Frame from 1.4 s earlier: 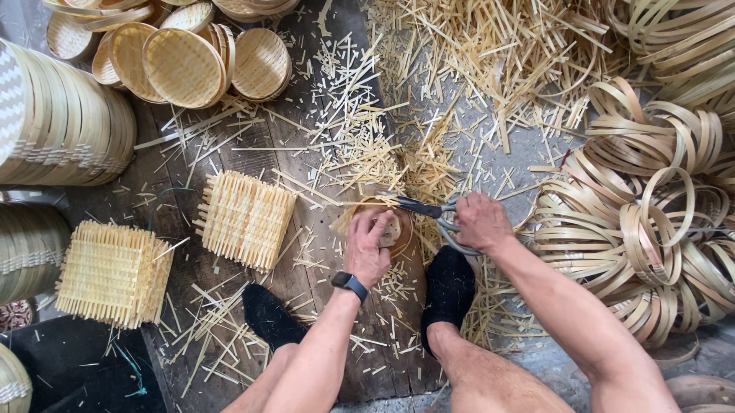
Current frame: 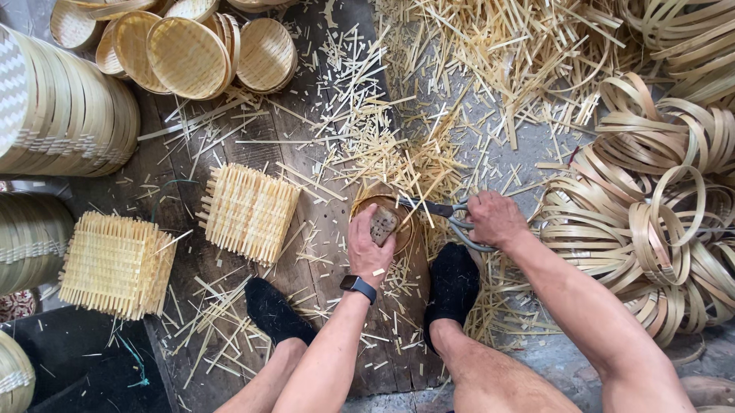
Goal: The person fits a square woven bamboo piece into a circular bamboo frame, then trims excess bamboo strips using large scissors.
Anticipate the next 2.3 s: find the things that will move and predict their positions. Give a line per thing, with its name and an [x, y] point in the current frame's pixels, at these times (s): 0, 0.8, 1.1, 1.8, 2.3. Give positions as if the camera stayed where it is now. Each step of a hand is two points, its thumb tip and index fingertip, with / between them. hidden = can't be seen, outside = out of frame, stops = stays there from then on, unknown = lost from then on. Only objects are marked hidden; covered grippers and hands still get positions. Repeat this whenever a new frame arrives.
large metal scissors: [447, 211] [447, 212] [444, 212] [473, 185] [482, 184]
round bamboo frame with woven insert: [382, 224] [383, 226] [385, 228] [384, 226] [398, 235]
left hand: [389, 236]/[373, 206] [403, 238]/[384, 204] [402, 243]/[401, 209] [366, 208]/[349, 199] [384, 223]/[384, 214]
right hand: [465, 224]/[477, 210] [471, 222]/[477, 213] [467, 217]/[473, 210] [474, 211]/[496, 197] [416, 231]/[417, 224]

